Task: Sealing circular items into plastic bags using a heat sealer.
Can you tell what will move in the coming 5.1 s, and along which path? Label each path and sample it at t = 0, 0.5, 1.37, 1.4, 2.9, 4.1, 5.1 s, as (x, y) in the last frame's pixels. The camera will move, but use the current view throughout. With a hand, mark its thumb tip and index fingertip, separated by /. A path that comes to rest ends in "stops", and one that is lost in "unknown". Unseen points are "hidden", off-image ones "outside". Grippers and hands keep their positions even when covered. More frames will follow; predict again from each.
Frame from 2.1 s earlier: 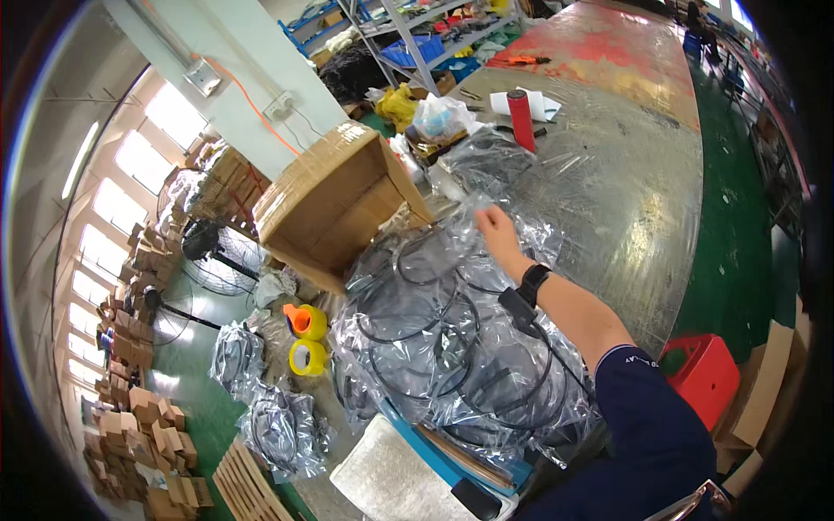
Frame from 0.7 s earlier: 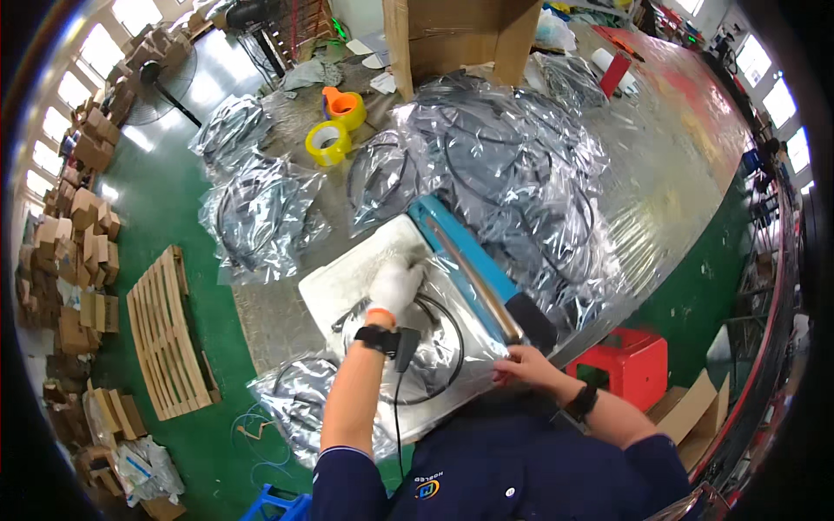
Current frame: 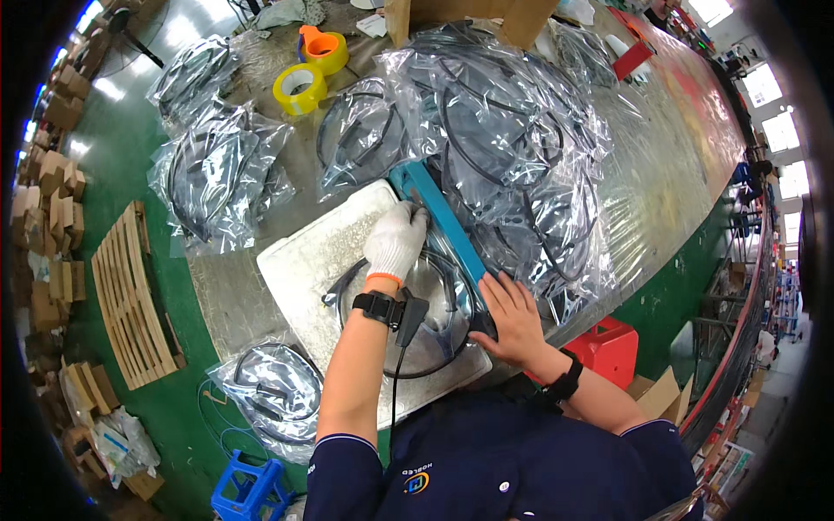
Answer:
teal heat sealer: (450, 237) (446, 239) (452, 247) (454, 252) (468, 265) stops
clear bag with coiled black cable: (410, 313) (405, 303) (405, 304) (407, 303) (295, 381) hidden (272, 392)
clear bag with coiled black cable: hidden hidden hidden hidden hidden (539, 112) (668, 152)
left hand: (422, 213)/(411, 211) (416, 337)/(398, 301) (355, 261)/(348, 255) (356, 261)/(350, 255) (280, 391)/(254, 369) (300, 364)/(266, 349) (349, 286)/(300, 249)
right hand: (473, 336)/(483, 283) (477, 328)/(483, 282) (477, 319)/(482, 274) (484, 315)/(491, 270) (294, 410)/(264, 367) (587, 152)/(579, 154) (746, 69)/(742, 78)

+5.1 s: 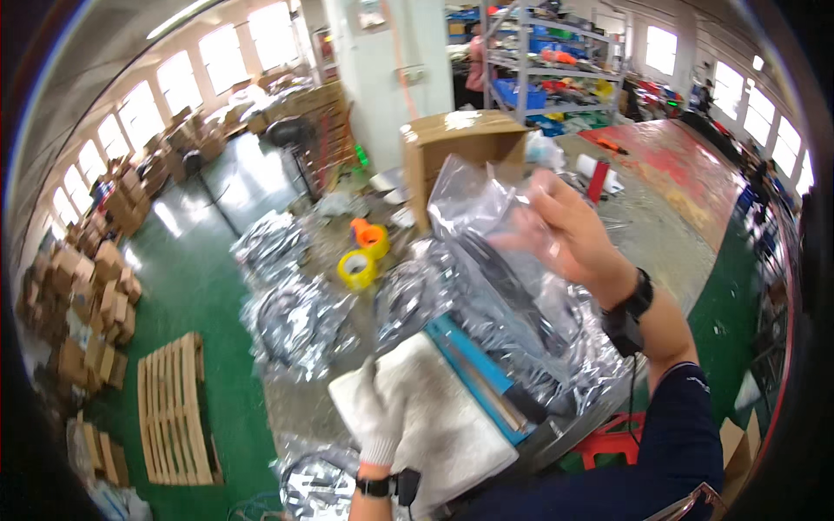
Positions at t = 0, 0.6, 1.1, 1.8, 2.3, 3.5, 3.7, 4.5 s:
clear bag with coiled black cable: (502, 260) (412, 463) (447, 428) (447, 408) (441, 413) (429, 417) (396, 452) (334, 482)
left hand: (400, 389)/(368, 364) (335, 438)/(339, 433) (460, 354)/(453, 355) (449, 390)/(429, 365) (433, 414)/(418, 390) (419, 445)/(427, 442) (365, 478)/(370, 478) (351, 481)/(325, 457)
right hand: (532, 200)/(537, 203) (512, 462)/(513, 461) (539, 428)/(547, 425) (499, 429)/(502, 391) (500, 425)/(501, 389) (544, 388)/(538, 362) (581, 363)/(573, 342) (422, 342)/(428, 325)

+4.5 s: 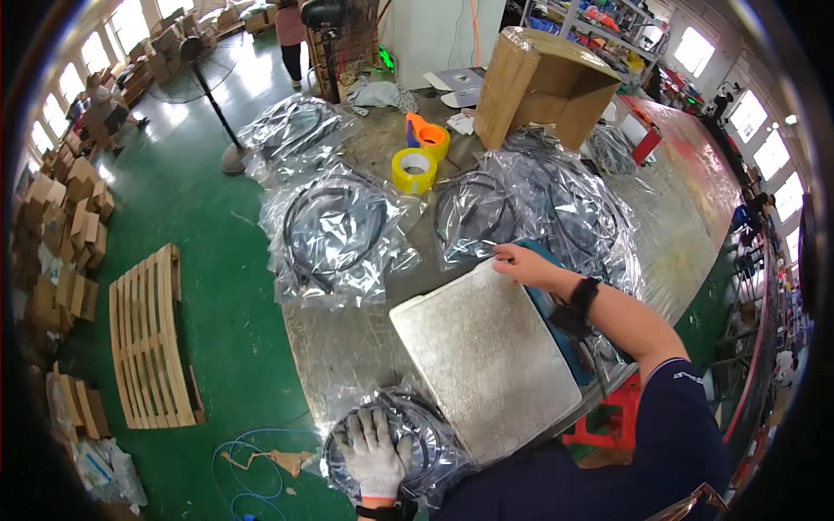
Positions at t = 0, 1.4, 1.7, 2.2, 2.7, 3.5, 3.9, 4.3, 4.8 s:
teal heat sealer: (563, 313) (563, 313) (563, 313) (563, 313) (563, 313) (537, 293) (541, 295) (545, 298) (549, 302)
clear bag with coiled black cable: (391, 443) (363, 444) stops
clear bag with coiled black cable: (473, 219) (534, 416) (558, 427) (549, 417) (497, 369) (517, 344) (508, 348) (500, 353) (496, 354)
left hand: (407, 438)/(375, 412) (460, 371)/(465, 347) (492, 424)/(497, 389) (448, 421)/(437, 398) (520, 281)/(506, 278) (513, 338)/(499, 305) (506, 365)/(497, 334) (481, 327)/(463, 296) (478, 316)/(465, 300)
right hand: (494, 267)/(493, 248) (641, 391)/(640, 381) (635, 438)/(634, 427) (633, 436)/(639, 428) (576, 369)/(576, 372) (562, 372)/(566, 332) (564, 369)/(569, 330) (563, 367)/(567, 329) (568, 360)/(570, 325)

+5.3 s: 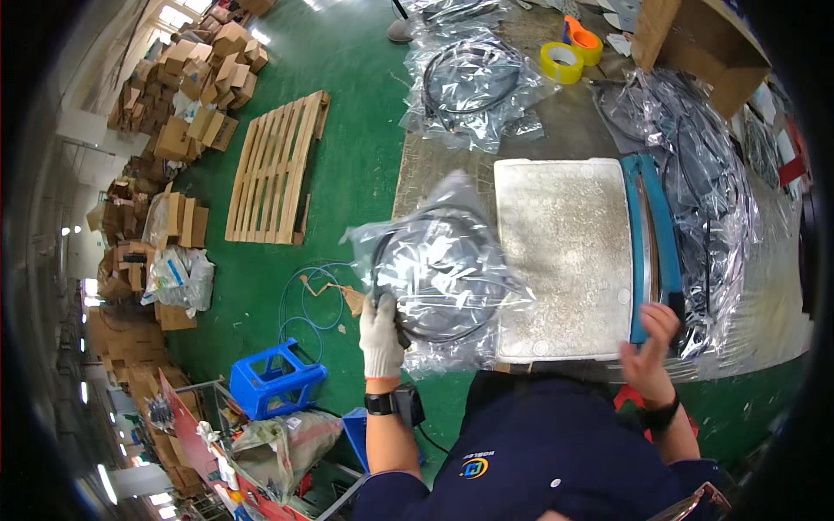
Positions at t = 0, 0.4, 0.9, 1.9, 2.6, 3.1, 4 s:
clear bag with coiled black cable: (437, 271) (427, 295) (432, 295) (433, 271) stops
clear bag with coiled black cable: hidden hidden hidden hidden (690, 96) (680, 90) (609, 277)
left hand: (390, 296)/(390, 286) (395, 302)/(379, 283) (417, 303)/(401, 270) (435, 281)/(415, 247) (521, 262)/(500, 229) (522, 266)/(500, 234) (548, 240)/(544, 209)
right hand: (618, 346)/(639, 317) (429, 303)/(419, 259) (422, 323)/(414, 275) (643, 207)/(632, 184) (709, 131)/(702, 132) (704, 107)/(705, 111) (716, 252)/(713, 243)

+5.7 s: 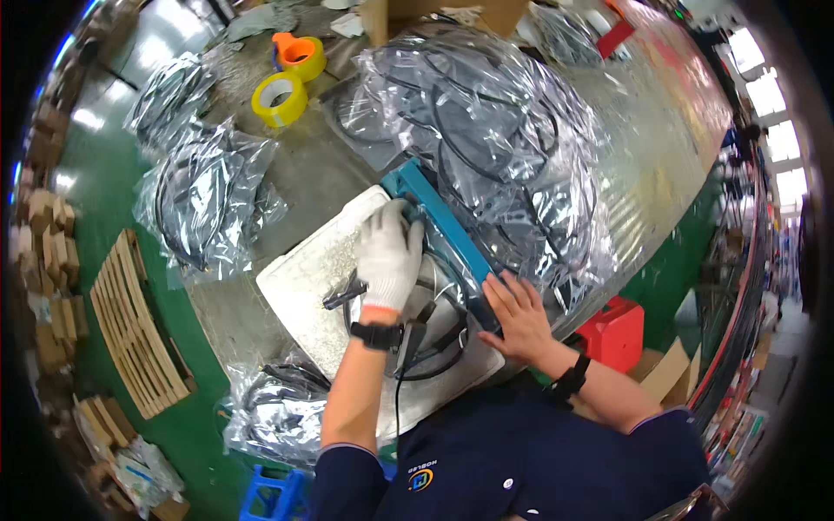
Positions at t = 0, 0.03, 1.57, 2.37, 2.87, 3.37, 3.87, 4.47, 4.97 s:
teal heat sealer: (446, 237) (445, 238) (447, 241) (475, 268) stops
clear bag with coiled black cable: (410, 319) (410, 318) (406, 308) (303, 455) (237, 499) (280, 438) (293, 417) (308, 421) (297, 424)
left hand: (417, 227)/(399, 207) (417, 233)/(395, 206) (383, 281)/(353, 251) (279, 489)/(274, 475) (253, 511)/(252, 488) (290, 431)/(248, 421) (293, 411)/(260, 393) (283, 415)/(247, 398) (281, 380)/(263, 365)
right hand: (479, 335)/(486, 285) (478, 335)/(485, 284) (471, 333)/(478, 283) (486, 387)/(474, 385) outside/(235, 482) (310, 403)/(269, 385) (311, 416)/(269, 379) (320, 435)/(280, 402) (595, 163)/(586, 164)

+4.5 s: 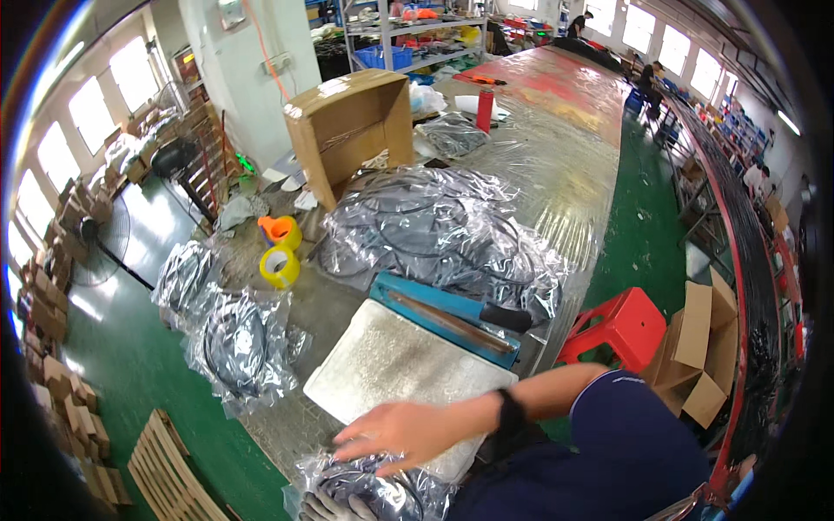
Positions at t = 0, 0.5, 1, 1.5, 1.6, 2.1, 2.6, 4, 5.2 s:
teal heat sealer: (446, 315) (446, 315) (446, 315) (446, 315) (446, 315) (446, 315) (446, 315) (427, 318) (422, 318)
clear bag with coiled black cable: (375, 492) (366, 496) (357, 500) (348, 504) stops
clear bag with coiled black cable: (472, 186) (472, 186) (462, 166) (449, 174) (406, 273) (429, 411) (421, 398) (425, 378) (415, 376)
left hand: (352, 497)/(315, 492) (342, 468)/(323, 457) (351, 450)/(328, 435) (390, 395)/(346, 385) (396, 392)/(347, 378) (370, 457)/(371, 437) (374, 334)/(370, 334) (415, 386)/(389, 370) (381, 362)/(363, 348)
right hand: (381, 470)/(339, 445) (514, 215)/(510, 220) (483, 153)/(483, 157) (429, 94)/(423, 94) (429, 152)/(428, 150) (487, 342)/(486, 336) (507, 389)/(510, 395) (484, 362)/(470, 327) (478, 354)/(462, 323)

